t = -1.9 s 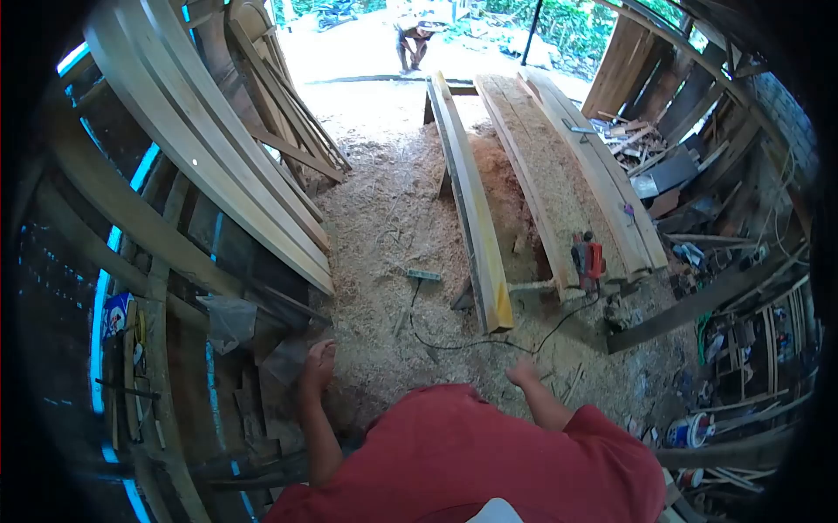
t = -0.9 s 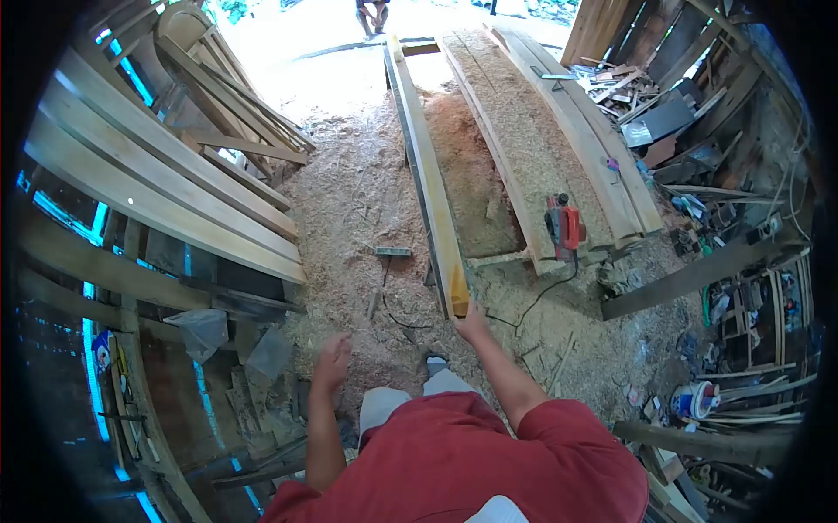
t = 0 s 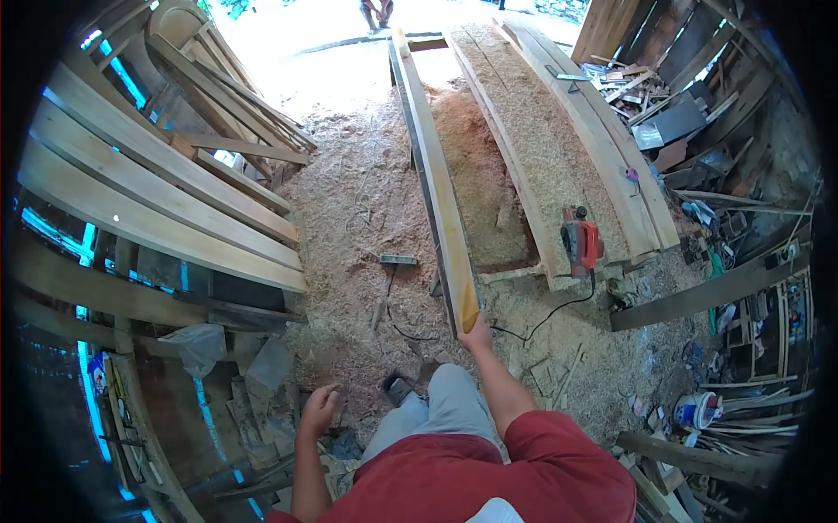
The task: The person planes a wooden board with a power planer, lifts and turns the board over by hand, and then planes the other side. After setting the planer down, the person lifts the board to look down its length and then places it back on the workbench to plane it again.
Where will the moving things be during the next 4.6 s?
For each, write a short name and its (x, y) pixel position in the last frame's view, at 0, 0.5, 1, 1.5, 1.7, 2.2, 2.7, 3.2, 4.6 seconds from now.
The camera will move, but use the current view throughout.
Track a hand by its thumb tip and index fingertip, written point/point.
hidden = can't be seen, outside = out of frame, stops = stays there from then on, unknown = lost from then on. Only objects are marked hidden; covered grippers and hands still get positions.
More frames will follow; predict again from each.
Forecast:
long yellowish wooden board: (440, 186) (460, 178) (467, 177) (463, 200) (462, 210) (473, 195) (497, 82) (494, 33) (496, 46)
left hand: (336, 394)/(335, 387) (426, 348)/(423, 344) (458, 316)/(460, 313) (460, 302)/(454, 292) (458, 303)/(457, 290) (460, 289)/(465, 269) (513, 84)/(529, 85) (534, 20)/(551, 7) (550, 38)/(504, 8)
right hand: (461, 333)/(482, 314) (478, 328)/(489, 317) (495, 332)/(494, 314) (481, 305)/(477, 291) (483, 305)/(476, 288) (499, 289)/(490, 271) (576, 93)/(526, 94) (577, 30)/(529, 26) (578, 37)/(522, 44)

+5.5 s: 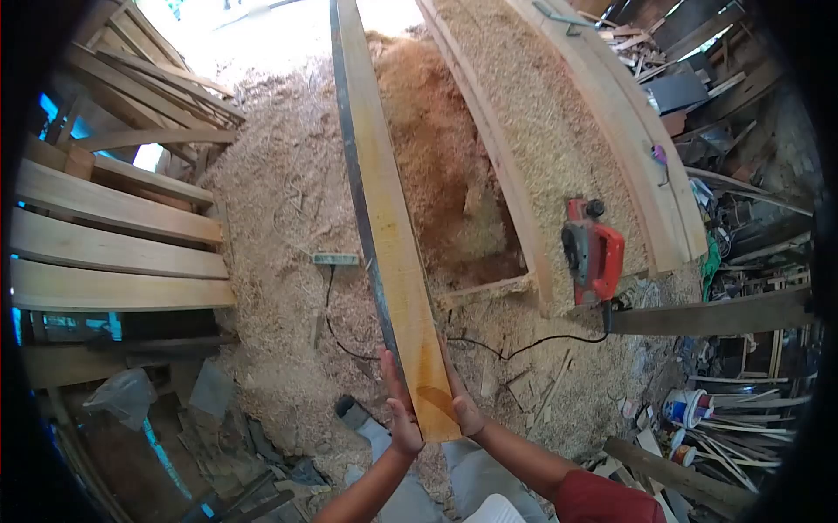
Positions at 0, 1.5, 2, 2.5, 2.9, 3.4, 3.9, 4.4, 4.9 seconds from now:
long yellowish wooden board: (388, 216) (404, 184) (349, 335) stops
red and grey power planer: (592, 255) (595, 262) (481, 522) hidden hidden (478, 490) (473, 490) (449, 470) (445, 461)
black power cord: (474, 343) (474, 343) (467, 373) (458, 408) (433, 413) (413, 467) (407, 464) (397, 487) (392, 501)
left hand: (387, 397)/(389, 353) (409, 387)/(381, 365) (376, 500)/(373, 486) outside outside outside outside outside (299, 522)/(285, 520)
right hand: (462, 394)/(438, 342) (613, 270)/(612, 265) outside unknown

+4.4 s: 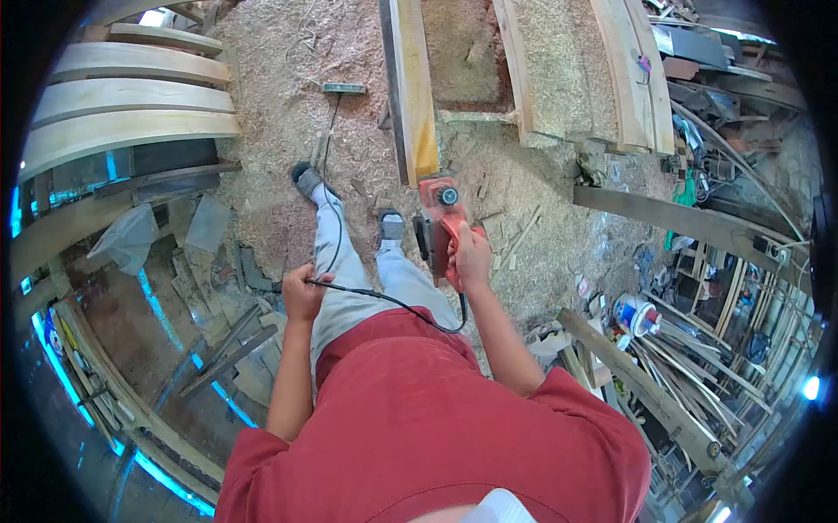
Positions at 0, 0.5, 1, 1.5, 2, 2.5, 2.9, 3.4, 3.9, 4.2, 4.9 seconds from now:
red and grey power planer: (444, 229) (438, 223) (436, 205) (433, 184) (427, 152) (419, 106) (419, 86) (413, 44) outside outside outside
black power cord: (380, 295) (373, 291) (375, 278) (377, 249) (363, 199) (342, 140) (333, 108) (336, 36) outside outside outside
left hand: (334, 274)/(308, 284) (320, 258)/(301, 270) (325, 249)/(303, 265) (320, 219)/(301, 237) (305, 167)/(289, 182) (292, 116)/(267, 124) (277, 90)/(252, 98) (260, 35)/(261, 40) outside outside outside
right hand: (461, 226)/(452, 244) (455, 223)/(444, 242) (451, 207)/(442, 228) (449, 185)/(442, 209) (443, 154)/(436, 177) (438, 106)/(430, 127) (438, 83)/(431, 104) (432, 38)/(425, 58) outside/(423, 9) outside outside

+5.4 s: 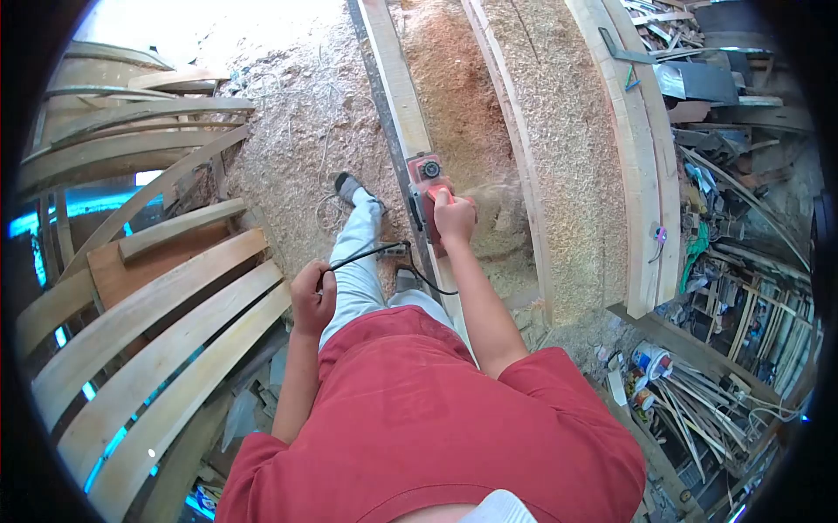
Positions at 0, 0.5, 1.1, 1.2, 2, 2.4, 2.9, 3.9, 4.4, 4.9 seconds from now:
red and grey power planer: (429, 196) (413, 140) (393, 82) (392, 74) (374, 27) (367, 4) outside outside outside outside
black power cord: (386, 247) (363, 157) (334, 80) (333, 72) (316, 26) outside outside outside outside outside
left hand: (328, 272)/(329, 275) (302, 172)/(301, 178) (281, 91)/(279, 95) (279, 84)/(278, 89) (255, 53)/(255, 59) (257, 16)/(257, 22) outside outside outside outside
right hand: (444, 189)/(444, 204) (427, 133)/(428, 152) (407, 74)/(408, 94) (404, 65)/(406, 85) (387, 12)/(392, 31) outside/(383, 11) outside outside outside outside

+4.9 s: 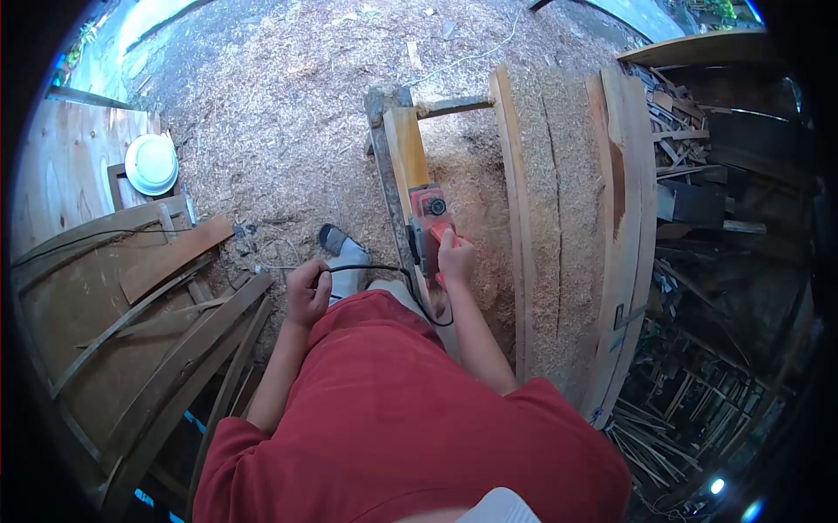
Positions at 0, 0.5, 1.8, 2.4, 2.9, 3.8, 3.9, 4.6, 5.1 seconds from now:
red and grey power planer: (432, 229) (423, 191) (409, 102) (425, 21) (417, 204) (456, 435) (457, 439) outside outside
black power cord: (382, 267) (379, 223) (361, 111) (307, 66) (255, 262) (368, 497) (374, 498) outside (388, 522)
left hand: (325, 272)/(326, 277) (310, 231)/(310, 238) (293, 126)/(291, 138) (230, 140)/(234, 152) (194, 272)/(199, 275) (298, 504)/(295, 502) (304, 508)/(302, 507) outside outside
right hand: (449, 229)/(447, 242) (442, 186)/(441, 202) (428, 95)/(420, 113) outside/(432, 7) (441, 220)/(442, 199) (459, 430)/(459, 423) (459, 436)/(461, 431) outside outside

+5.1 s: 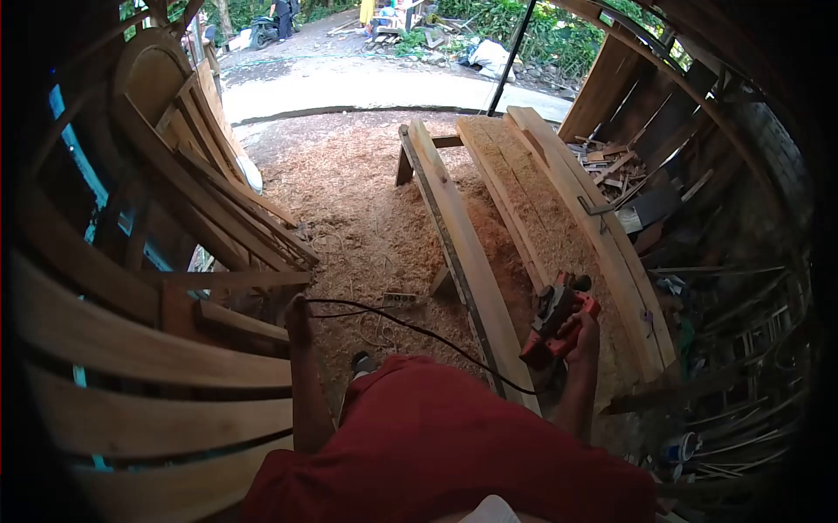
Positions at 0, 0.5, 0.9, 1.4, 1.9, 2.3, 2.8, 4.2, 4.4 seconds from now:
red and grey power planer: (559, 322) (585, 433) (588, 508) outside outside outside outside (568, 511) (569, 509)
black power cord: (406, 326) (486, 457) outside outside outside outside outside outside outside
left hand: (300, 297)/(308, 313) (385, 485)/(387, 481) outside outside outside outside outside outside outside
right hand: (575, 314)/(576, 308) (597, 421)/(596, 416) (606, 495)/(604, 493) outside outside outside outside (578, 505)/(574, 512) (578, 503)/(574, 511)

